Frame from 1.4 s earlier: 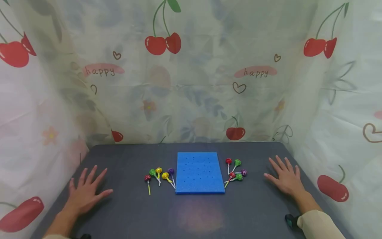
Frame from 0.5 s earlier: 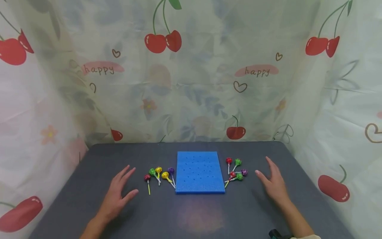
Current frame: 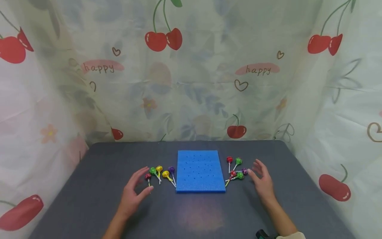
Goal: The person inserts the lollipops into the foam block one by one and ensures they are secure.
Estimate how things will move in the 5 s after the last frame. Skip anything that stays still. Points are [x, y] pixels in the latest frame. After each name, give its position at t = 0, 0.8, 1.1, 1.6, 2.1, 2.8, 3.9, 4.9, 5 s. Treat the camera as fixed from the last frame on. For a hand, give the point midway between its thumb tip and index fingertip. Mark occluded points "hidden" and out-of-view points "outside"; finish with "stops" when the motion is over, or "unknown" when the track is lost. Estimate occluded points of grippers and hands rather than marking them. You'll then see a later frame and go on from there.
green lollipop: [240, 175] [240, 175] [240, 175] [240, 175] [240, 175] [238, 169] [225, 146] [211, 144] [211, 144]
left hand: [153, 174] [172, 176] [178, 177] [179, 179] stops
right hand: [250, 162] [241, 169] [239, 171] [239, 173] [238, 174] [235, 167] [224, 145] [210, 144] [210, 144]

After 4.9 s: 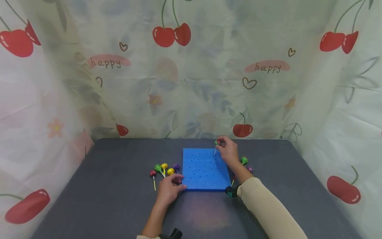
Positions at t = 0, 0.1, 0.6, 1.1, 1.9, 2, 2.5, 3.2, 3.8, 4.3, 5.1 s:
red lollipop with white stick: [235, 159] [235, 159] [235, 159] [235, 159] [235, 159] [235, 159] [235, 159] [235, 159] [235, 158] [235, 153] [227, 148]
right hand: [216, 142] [216, 142] [216, 145] [215, 145] [217, 143] [219, 143] [229, 145] [234, 152] [233, 156] [232, 152] [225, 146]

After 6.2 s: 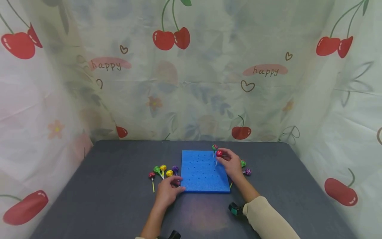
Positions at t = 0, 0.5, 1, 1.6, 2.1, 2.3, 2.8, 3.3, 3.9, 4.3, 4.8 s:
green lollipop: [243, 163] [243, 163] [243, 163] [243, 163] [243, 163] [243, 163] [242, 163] [242, 162] [239, 152] [235, 134] [221, 133]
right hand: [217, 152] [216, 153] [216, 154] [222, 154] [235, 156] [238, 157] [239, 158] [240, 161] [236, 151] [232, 134] [219, 131]

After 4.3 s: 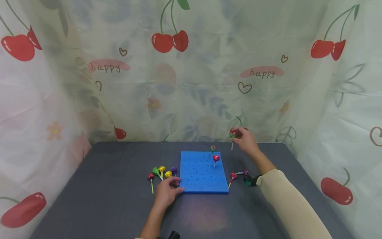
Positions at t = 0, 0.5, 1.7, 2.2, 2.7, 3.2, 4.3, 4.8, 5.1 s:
green lollipop: [233, 135] [219, 133] [208, 145] [208, 146] [208, 149] stops
right hand: [230, 135] [217, 132] [205, 146] [206, 147] [206, 149] [207, 149] [217, 142] [229, 154] [237, 161]

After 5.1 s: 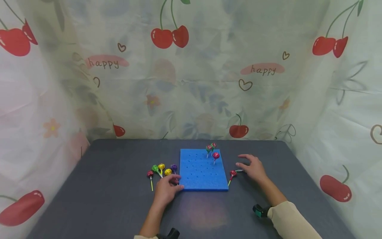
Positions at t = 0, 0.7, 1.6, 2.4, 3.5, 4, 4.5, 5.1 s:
purple lollipop: hidden [246, 170] [247, 168] [233, 161] [218, 159] [215, 159] stops
right hand: [236, 158] [246, 166] [244, 164] [231, 159] [217, 157] [213, 158] [214, 158] [221, 159]

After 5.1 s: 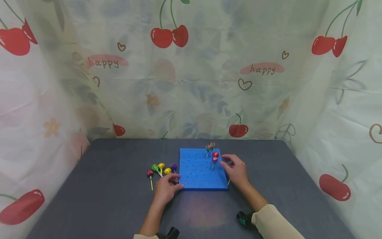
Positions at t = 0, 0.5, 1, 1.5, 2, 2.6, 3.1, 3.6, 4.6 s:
red lollipop with yellow stick: hidden hidden [232, 172] [233, 165] [226, 159] [222, 161] [219, 163] stops
right hand: [220, 158] [227, 163] [231, 169] [230, 163] [225, 157] [220, 159] [217, 161] stops

